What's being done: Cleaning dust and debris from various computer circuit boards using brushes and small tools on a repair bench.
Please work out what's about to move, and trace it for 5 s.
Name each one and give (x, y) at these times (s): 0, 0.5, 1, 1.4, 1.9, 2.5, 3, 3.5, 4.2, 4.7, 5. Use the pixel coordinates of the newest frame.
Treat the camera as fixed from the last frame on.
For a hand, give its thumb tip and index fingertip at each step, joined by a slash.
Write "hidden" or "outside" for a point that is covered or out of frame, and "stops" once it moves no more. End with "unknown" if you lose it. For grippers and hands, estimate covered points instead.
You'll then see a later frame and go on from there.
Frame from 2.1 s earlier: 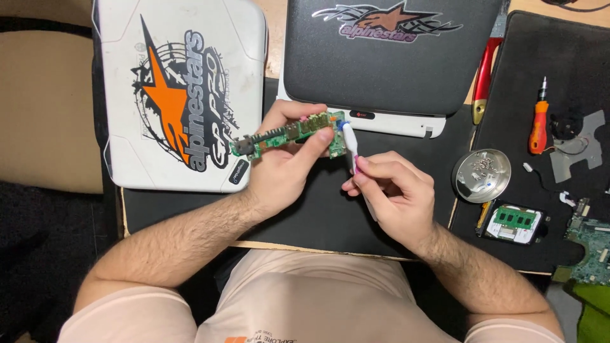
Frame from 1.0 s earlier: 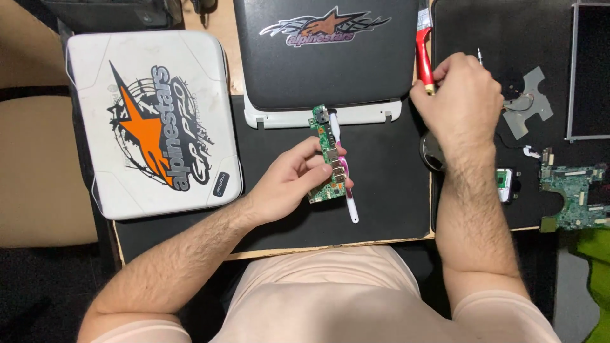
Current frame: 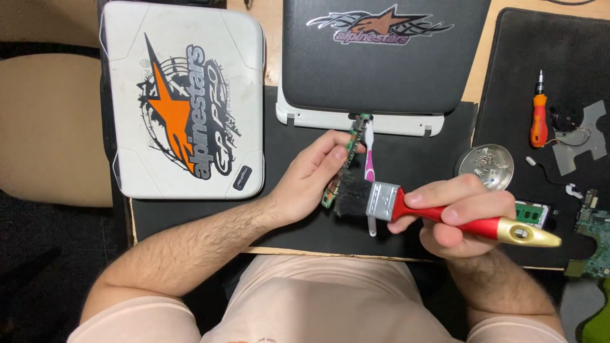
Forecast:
narrow L-shaped green circuit board: (347, 162) (352, 165) (354, 170) (358, 180) (361, 183) (358, 186) (358, 177) (354, 169) (326, 135) (320, 128) (317, 125)
red-handled paintbrush: (438, 211) (450, 212) (482, 205) (494, 190) (492, 186) (494, 188) (497, 188) (504, 161) (424, 210) (403, 215) (404, 217)
left hand: (343, 148)/(361, 152) (349, 156)/(360, 159) (351, 158)/(365, 163) (358, 170)/(372, 176) (360, 173)/(372, 178) (359, 173)/(371, 179) (355, 164)/(370, 170) (351, 161)/(360, 165) (330, 134)/(327, 123) (319, 128)/(314, 118) (319, 125)/(312, 116)
right hand: (448, 236)/(453, 214) (461, 236)/(470, 218) (498, 244)/(513, 207) (505, 226)/(530, 195) (502, 209)/(513, 186) (511, 210)/(517, 183) (522, 208)/(522, 186) (519, 177)/(528, 157) (436, 228)/(412, 210) (406, 233)/(392, 220) (405, 239)/(395, 225)

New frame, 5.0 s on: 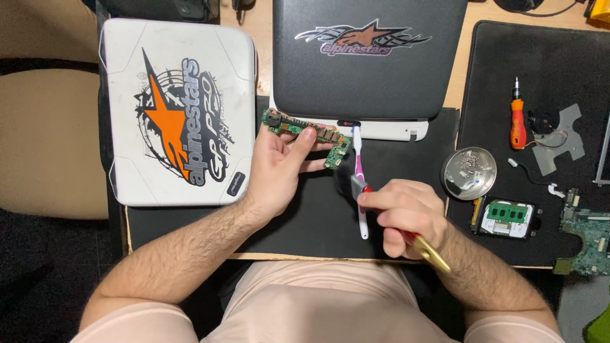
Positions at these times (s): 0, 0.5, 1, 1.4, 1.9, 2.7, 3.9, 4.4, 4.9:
narrow L-shaped green circuit board: (308, 131) (312, 134) (307, 134) (307, 135) (308, 134) (313, 139) (333, 152) (339, 156) (353, 181)
red-handled paintbrush: (391, 214) (388, 220) (387, 216) (396, 201) (384, 205) (391, 216) (436, 209) (439, 202) (449, 162)
left hand: (309, 131)/(303, 123) (311, 137)/(304, 127) (307, 135)/(301, 124) (313, 138)/(306, 125) (316, 136)/(307, 123) (314, 140)/(307, 129) (337, 153)/(341, 147) (341, 157)/(347, 152) (354, 187)/(359, 185)
right hand: (392, 235)/(384, 223) (387, 240)/(381, 228) (388, 231)/(383, 224) (405, 236)/(401, 222) (390, 234)/(385, 219) (398, 235)/(388, 224) (471, 229)/(433, 206) (479, 223)/(445, 199) (449, 185)/(472, 179)

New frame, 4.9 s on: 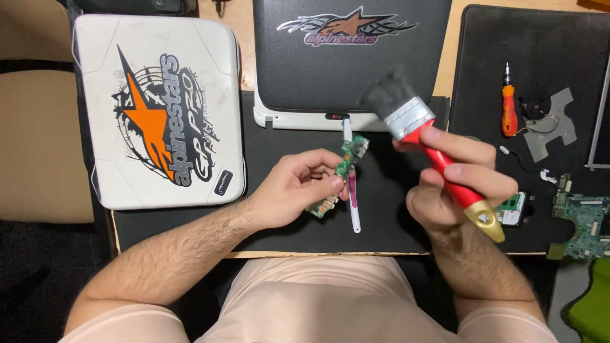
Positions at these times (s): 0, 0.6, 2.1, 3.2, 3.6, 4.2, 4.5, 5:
narrow L-shaped green circuit board: (339, 176) (325, 181) (306, 147) (352, 130) (338, 92) (348, 100) (347, 102) (331, 85)
pink and white toothbrush: (352, 179) (352, 179) (350, 176) (373, 174) (355, 160) stops
red-handled paintbrush: (434, 154) (447, 152) (408, 98) stops
left hand: (340, 182)/(347, 180) (329, 174)/(338, 178) (299, 135)/(334, 129) (337, 172)/(339, 164) (315, 143)/(319, 133) (318, 147)/(320, 137) (319, 147)/(321, 138) (305, 138)/(307, 127)
right hand: (434, 178)/(458, 171) (455, 163)/(477, 156) (345, 173)/(352, 155) (344, 172)/(354, 169) (354, 158)/(351, 141) (345, 160)/(342, 152) stops

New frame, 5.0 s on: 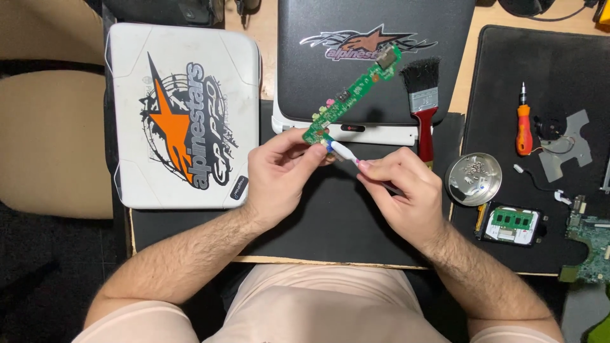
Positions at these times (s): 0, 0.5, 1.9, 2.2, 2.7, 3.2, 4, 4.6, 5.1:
narrow L-shaped green circuit board: (350, 98) (357, 102) (358, 106) (356, 101) (360, 109) (369, 119) (352, 102) (346, 104) (372, 132)
pink and white toothbrush: (368, 171) (368, 170) (369, 168) (371, 168) (369, 170) (369, 171) (360, 191) stops
red-handled paintbrush: (424, 114) (424, 114) (424, 114) (424, 114) (424, 114) (424, 114) (425, 114) (492, 129) (445, 164)
left hand: (322, 147)/(324, 137) (327, 151)/(329, 144) (329, 153)/(332, 144) (327, 150)/(329, 141) (330, 155)/(332, 148) (337, 162)/(341, 153) (326, 149)/(332, 136) (323, 147)/(326, 136) (342, 166)/(345, 157)
right hand: (360, 170)/(358, 167) (360, 170)/(358, 167) (361, 168)/(359, 165) (362, 167)/(361, 166) (360, 171)/(360, 169) (358, 171)/(358, 167) (417, 137)/(430, 119) (523, 152)/(562, 142) (488, 162)/(499, 152)

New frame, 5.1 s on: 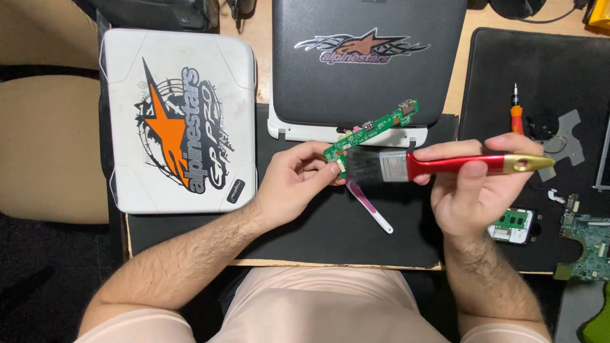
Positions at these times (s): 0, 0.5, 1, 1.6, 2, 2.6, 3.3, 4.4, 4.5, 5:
narrow L-shaped green circuit board: (367, 134) (367, 135) (364, 130) (368, 130) (362, 128) (365, 126) (364, 130) (372, 172) (363, 174) (228, 110)
red-handled paintbrush: (438, 166) (423, 165) (437, 174) (429, 168) (415, 172) (432, 173) (413, 167) (385, 157) stops
left hand: (338, 169)/(341, 159) (337, 171)/(341, 163) (335, 167)/(340, 158) (337, 168)/(342, 159) (332, 164)/(336, 153) (336, 164)/(339, 154) (335, 169)/(339, 155) (353, 193)/(348, 180) (343, 193)/(335, 183) (214, 129)/(198, 116)
right hand: (481, 164)/(491, 154) (454, 157)/(458, 152) (475, 163)/(479, 155) (470, 167)/(477, 161) (441, 157)/(445, 155) (467, 155)/(469, 152) (441, 160)/(447, 155) (397, 166)/(395, 155) (388, 168)/(386, 159) (362, 190)/(359, 171)

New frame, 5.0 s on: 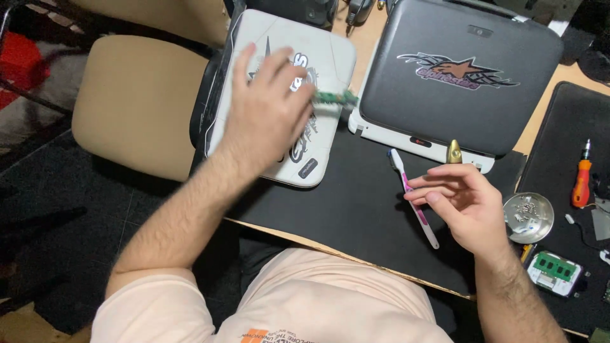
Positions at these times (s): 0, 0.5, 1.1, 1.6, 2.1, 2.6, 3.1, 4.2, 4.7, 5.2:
narrow L-shaped green circuit board: (319, 96) (281, 34) (277, 25) (279, 27) (279, 27) (279, 27) (279, 27) hidden hidden hidden
hard drive with green RAM stick: (553, 272) (553, 272) (553, 272) (553, 272) (553, 272) (552, 248) (545, 261) (515, 266) (508, 267) (508, 267)
left hand: (313, 106)/(308, 90) (293, 91)/(282, 44) (303, 88)/(281, 30) (398, 158)/(388, 156) (411, 189)/(425, 193) (412, 197)/(435, 195) (413, 204)/(430, 202) (416, 205)/(425, 207) (418, 205)/(421, 209) (414, 195)/(427, 199)
right hand: (430, 193)/(431, 176) (426, 195)/(425, 185) (425, 198)/(423, 188) (412, 210)/(422, 204) (485, 247)/(475, 252) (547, 267)/(602, 267) (535, 274)/(593, 279) (507, 282)/(567, 289) outside outside

